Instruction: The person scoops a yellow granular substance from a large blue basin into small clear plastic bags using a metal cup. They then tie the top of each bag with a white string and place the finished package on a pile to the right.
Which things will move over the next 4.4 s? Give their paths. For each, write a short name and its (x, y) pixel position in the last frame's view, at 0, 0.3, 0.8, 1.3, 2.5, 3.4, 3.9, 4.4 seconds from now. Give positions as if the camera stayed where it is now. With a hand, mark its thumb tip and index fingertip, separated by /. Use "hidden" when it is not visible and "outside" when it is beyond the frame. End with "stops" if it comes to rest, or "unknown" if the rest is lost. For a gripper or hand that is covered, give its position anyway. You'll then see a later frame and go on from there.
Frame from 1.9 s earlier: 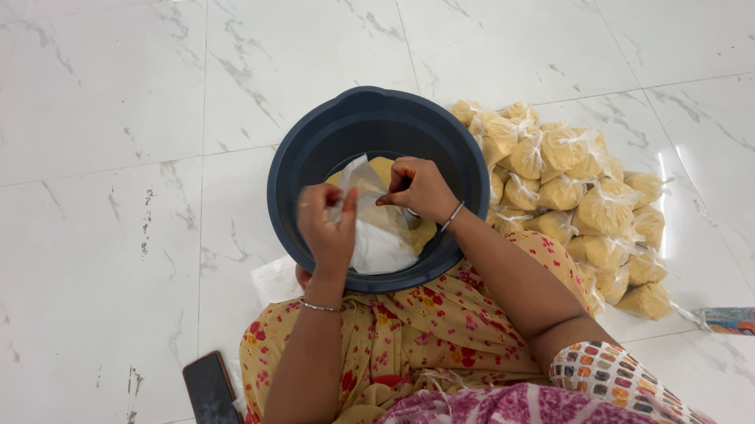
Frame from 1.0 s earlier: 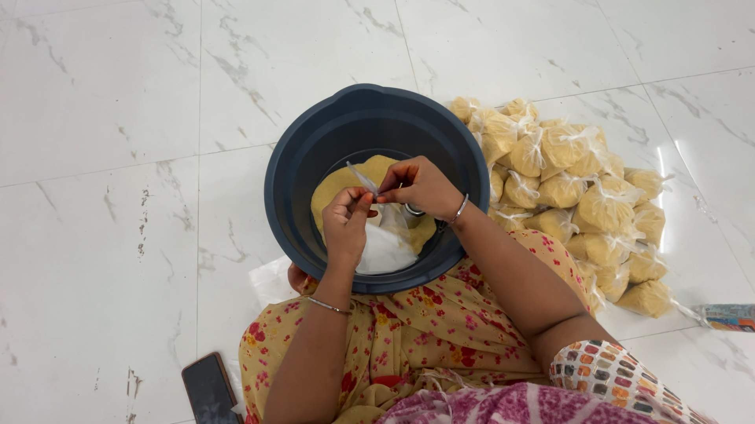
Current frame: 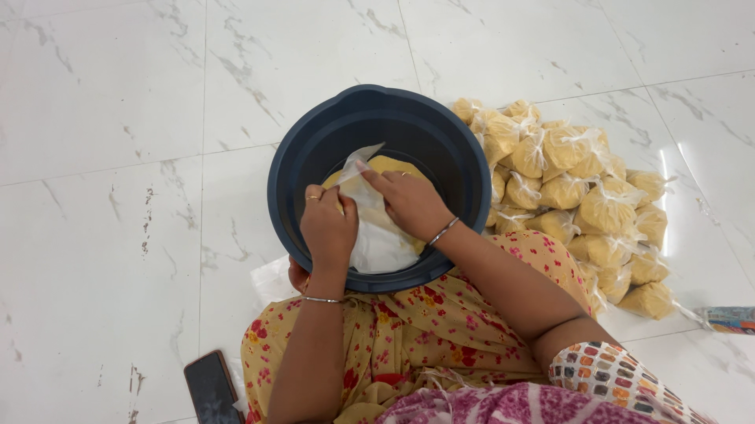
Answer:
small clear plastic bag: (360, 177) (359, 173) (340, 178) (314, 180) (318, 173) (368, 205) (367, 219) (364, 208)
metal cup: (416, 210) (416, 210) (416, 210) hidden hidden (383, 186) (373, 198) (367, 184)
left hand: (343, 196)/(338, 188) (343, 196)/(338, 178) (328, 193)/(324, 165) (304, 197)/(295, 169) (304, 188)/(299, 163) (353, 208)/(358, 180) (370, 215)/(368, 185) (359, 212)/(356, 178)
right hand: (389, 198)/(361, 161) (375, 207)/(379, 159) (399, 175)/(391, 167) (433, 226)/(429, 214) (342, 203)/(328, 194) (392, 212)/(391, 175) (399, 207)/(374, 183) (392, 186)/(366, 165)

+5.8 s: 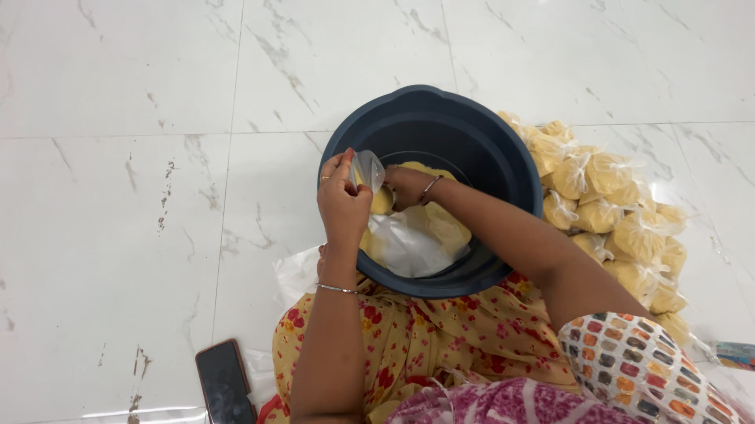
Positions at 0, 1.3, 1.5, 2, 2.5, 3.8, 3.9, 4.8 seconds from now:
small clear plastic bag: (367, 174) (398, 213) (404, 205) (410, 203) (416, 212) (385, 210) (402, 222) (434, 224)
metal cup: (383, 198) (425, 187) (432, 184) (467, 232) stops
left hand: (362, 187)/(350, 150) (402, 216)/(398, 179) (400, 217)/(397, 178) (400, 219)/(403, 182) (396, 226)/(412, 210) (378, 180)/(387, 191) (396, 190)/(403, 201) (429, 211)/(426, 217)
right hand: (392, 213)/(373, 192) (438, 186)/(410, 168) (442, 198)/(425, 166) (430, 198)/(431, 183) (428, 195)/(430, 191) (408, 214)/(394, 208) (419, 204)/(419, 200) (438, 197)/(439, 200)

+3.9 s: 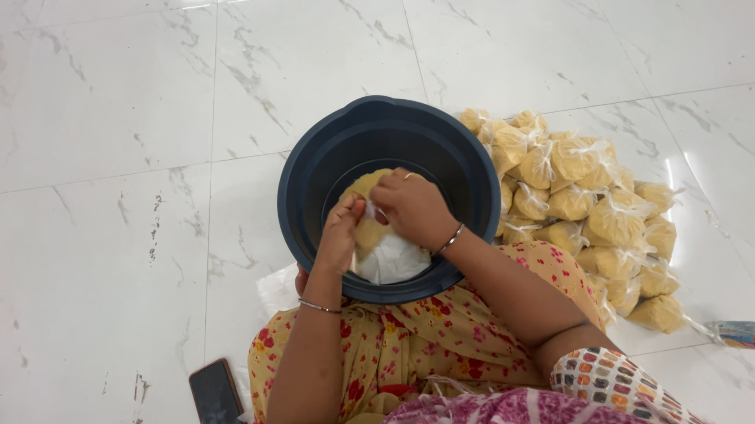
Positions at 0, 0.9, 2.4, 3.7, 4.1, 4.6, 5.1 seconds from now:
small clear plastic bag: (369, 228) (397, 228) (384, 219) (418, 214) (390, 229) (543, 138) (593, 175)
left hand: (360, 199)/(369, 208) (388, 216)/(385, 222) (379, 208)/(368, 212) (401, 217)/(398, 216) (374, 202)/(371, 202) (366, 198)/(366, 196) (361, 192)/(359, 195)
right hand: (383, 209)/(381, 205) (399, 200)/(401, 203) (389, 214)/(384, 200) (418, 185)/(424, 183) (383, 212)/(384, 213) (567, 118)/(570, 118) (604, 156)/(612, 160)

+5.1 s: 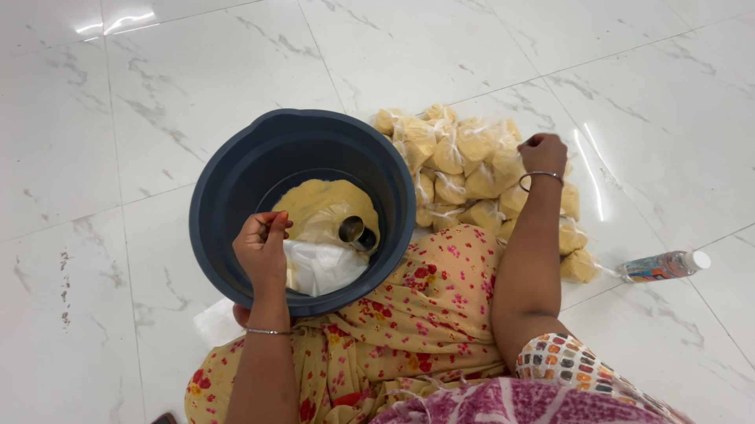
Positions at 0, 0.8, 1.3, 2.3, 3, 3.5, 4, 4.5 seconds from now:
small clear plastic bag: (508, 163) (526, 168) stops
small clear plastic bag: hidden hidden hidden (331, 238) (309, 224) (314, 223) (329, 238) (323, 243)
left hand: (284, 212)/(284, 215) (189, 216)/(198, 224) (206, 211)/(213, 218) (310, 231)/(313, 226) (285, 217)/(281, 223) (288, 218)/(282, 221) (300, 221)/(293, 224) (308, 220)/(297, 235)
right hand: (517, 143)/(524, 146) (313, 216)/(298, 221) (331, 220)/(328, 222) (332, 212)/(330, 204) (475, 380)/(420, 377) (327, 212)/(319, 185) (323, 209)/(336, 202) (312, 212)/(332, 202)

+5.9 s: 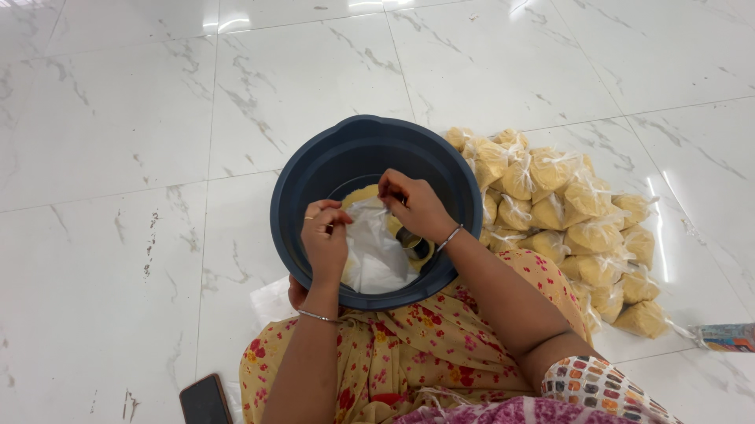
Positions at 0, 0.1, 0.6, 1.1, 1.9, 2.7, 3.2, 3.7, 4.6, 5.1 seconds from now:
small clear plastic bag: (369, 230) (372, 228) (351, 199) (350, 187) (376, 195) (339, 197) (323, 193) (319, 190) stops
metal cup: (414, 243) (414, 243) (414, 243) (414, 243) (414, 243) (414, 243) (414, 243) (414, 243) (414, 243) (401, 259)
stack of empty plastic bags: (380, 271) (380, 271) (380, 271) (380, 271) (380, 271) (380, 271) (380, 271) (366, 263) (374, 189) (383, 170)
left hand: (341, 220)/(348, 218) (345, 224)/(359, 215) (341, 218)/(338, 209) (366, 220)/(366, 198) (378, 225)/(378, 219) (319, 210)/(324, 200) (306, 207)/(308, 195) (299, 203)/(302, 194) (302, 204)/(303, 192) (306, 205)/(306, 192)
right hand: (382, 198)/(383, 195) (385, 197)/(381, 198) (385, 223)/(364, 204) (371, 211)/(364, 186) (377, 229)/(365, 210) (423, 250)/(429, 230) (426, 274)/(396, 257) (367, 239)/(360, 224) (393, 162)/(397, 157) (430, 266)/(415, 260)

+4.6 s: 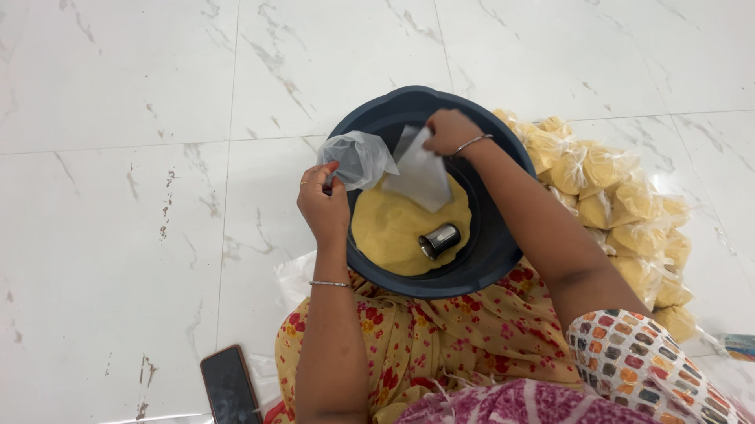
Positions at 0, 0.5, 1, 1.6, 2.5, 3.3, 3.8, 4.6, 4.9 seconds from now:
small clear plastic bag: (356, 160) (359, 162) (359, 160) (364, 164) (415, 214) (412, 206) (386, 182) (367, 189) (373, 187)
metal cup: (439, 240) (432, 246) (412, 243) (385, 239) (472, 197) (472, 188) (409, 198) (390, 241) (402, 248)
stack of empty plastic bags: (419, 171) (430, 152) stops
left hand: (336, 178)/(338, 166) (340, 180)/(341, 166) (341, 178)/(342, 165) (347, 182)/(348, 161) (402, 217)/(404, 182) (401, 218)/(402, 180) (375, 198)/(364, 157) (362, 189)/(344, 152) (365, 197)/(349, 156)
right hand: (429, 142)/(433, 138) (452, 253)/(435, 246) (414, 207)/(406, 194) (406, 245)/(371, 229) (446, 215)/(436, 179) (460, 202)/(443, 163) (416, 212)/(416, 206) (399, 250)/(381, 241) (416, 255)/(380, 242)

